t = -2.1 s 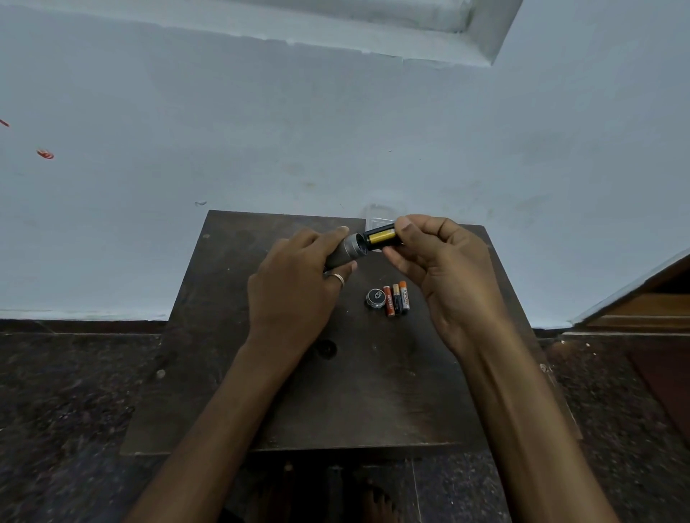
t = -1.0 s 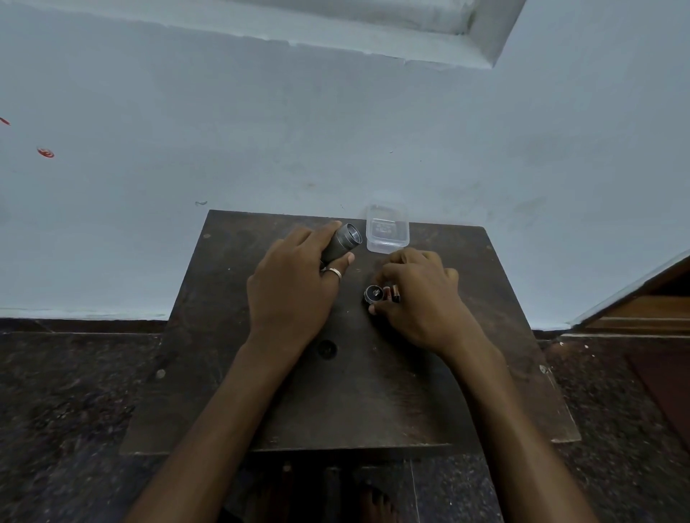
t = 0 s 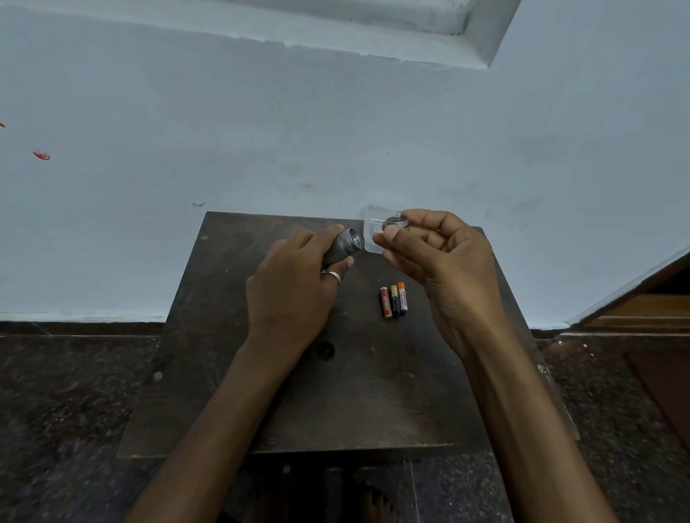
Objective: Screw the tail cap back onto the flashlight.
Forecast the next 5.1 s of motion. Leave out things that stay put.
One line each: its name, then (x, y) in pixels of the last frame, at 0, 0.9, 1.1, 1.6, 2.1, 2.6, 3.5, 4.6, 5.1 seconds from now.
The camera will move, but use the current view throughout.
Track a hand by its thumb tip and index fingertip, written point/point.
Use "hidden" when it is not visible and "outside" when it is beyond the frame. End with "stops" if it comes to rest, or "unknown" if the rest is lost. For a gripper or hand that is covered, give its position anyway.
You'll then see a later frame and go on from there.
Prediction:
silver flashlight: (333, 252) (339, 259) (339, 259) (343, 260) (349, 262) (342, 259) (346, 258) (347, 260) (351, 249)
flashlight tail cap: (395, 224) (365, 252) (365, 253) (371, 257) (380, 260) (372, 255) (392, 257) (392, 259) (398, 253)
left hand: (347, 256)/(336, 222) (344, 266)/(342, 229) (344, 267)/(343, 230) (345, 268)/(346, 233) (351, 271)/(355, 234) (347, 267)/(349, 232) (368, 277)/(351, 247) (371, 277)/(355, 248) (354, 262)/(339, 233)
right hand: (392, 231)/(402, 216) (372, 263)/(367, 234) (371, 261)/(367, 234) (374, 233)/(383, 276) (389, 223)/(387, 292) (371, 262)/(375, 253) (392, 274)/(387, 252) (390, 261)/(383, 254) (405, 238)/(395, 266)

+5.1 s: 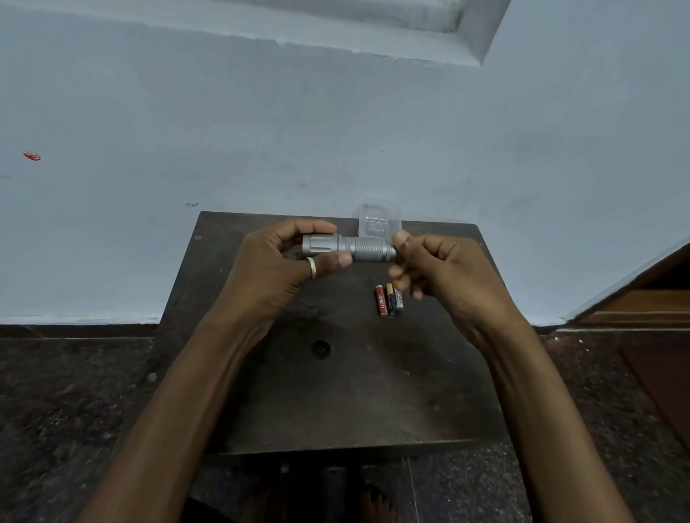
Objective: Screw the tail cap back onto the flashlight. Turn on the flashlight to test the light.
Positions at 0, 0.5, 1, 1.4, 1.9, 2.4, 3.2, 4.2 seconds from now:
silver flashlight: (345, 247) (349, 246) (351, 245) (349, 244) (349, 242) (351, 242) (349, 243) (356, 238)
flashlight tail cap: (392, 250) (398, 250) (401, 250) (400, 248) (399, 245) (399, 245) (396, 246) (402, 236)
right hand: (400, 235)/(390, 264) (403, 267)/(399, 239) (406, 273)/(400, 241) (406, 237)/(392, 250) (409, 225)/(388, 259) (401, 227)/(395, 270) (397, 224)/(387, 266) (373, 224)/(395, 227)

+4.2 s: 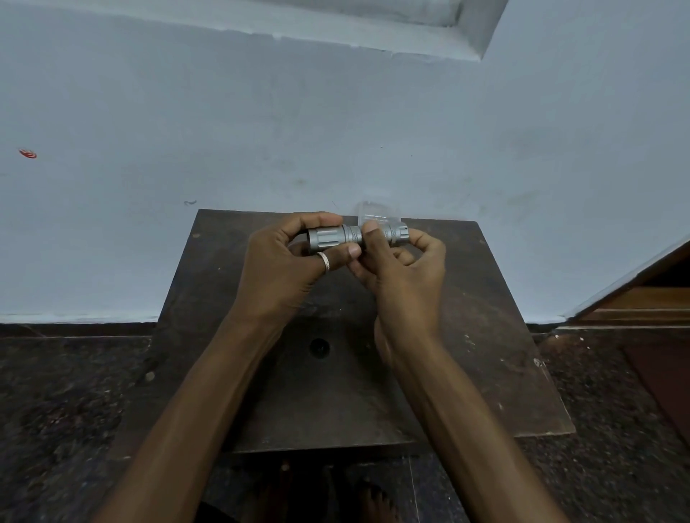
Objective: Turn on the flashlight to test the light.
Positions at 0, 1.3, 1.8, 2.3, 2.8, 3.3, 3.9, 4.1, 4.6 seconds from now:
silver flashlight: (356, 235) (424, 222) (422, 219) (422, 223) (409, 221) (415, 203) (421, 218) stops
flashlight tail cap: (402, 233) (474, 209) (472, 209) (470, 214) (458, 211) (455, 221) (472, 207) stops
left hand: (354, 252)/(340, 221) (212, 165)/(287, 173) (211, 168)/(287, 173) (213, 169)/(290, 175) (219, 165)/(292, 176) (221, 173)/(290, 181) (215, 169)/(286, 176) stops
right hand: (373, 221)/(395, 225) (453, 203)/(472, 207) (452, 200)/(469, 205) (454, 202)/(466, 211) (439, 202)/(442, 198) (416, 210)/(444, 214) (448, 199)/(475, 198) (449, 198)/(473, 202) (451, 200)/(475, 210)

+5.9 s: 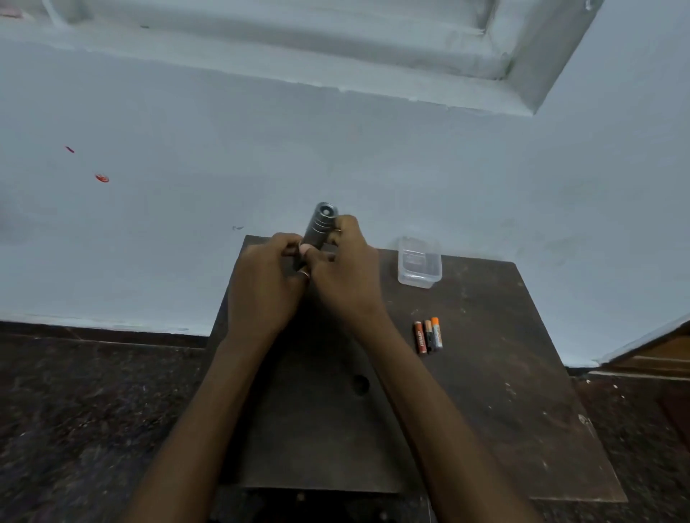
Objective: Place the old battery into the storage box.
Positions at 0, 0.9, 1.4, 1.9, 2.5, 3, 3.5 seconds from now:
silver flashlight: (316, 234) (270, 221) stops
flashlight tail cap: (326, 212) (267, 198) stops
red battery: (419, 338) (419, 338) (418, 332) (405, 269) (422, 262) hidden hidden
black and copper battery: (429, 335) (429, 328) (429, 324) (423, 327) (423, 238) hidden hidden
silver and orange battery: (437, 332) (437, 327) (437, 324) (435, 325) (435, 235) hidden hidden
left hand: (301, 264)/(304, 242) (341, 307)/(331, 286) (418, 338)/(413, 325) (391, 274)/(399, 263) (414, 259)/(412, 234) (400, 257)/(390, 230) (396, 256)/(396, 224)
right hand: (308, 248)/(322, 228) (403, 284)/(403, 289) (431, 329)/(441, 333) (432, 328)/(422, 320) (438, 241)/(424, 240) (410, 252)/(403, 241) (409, 255)/(397, 247)

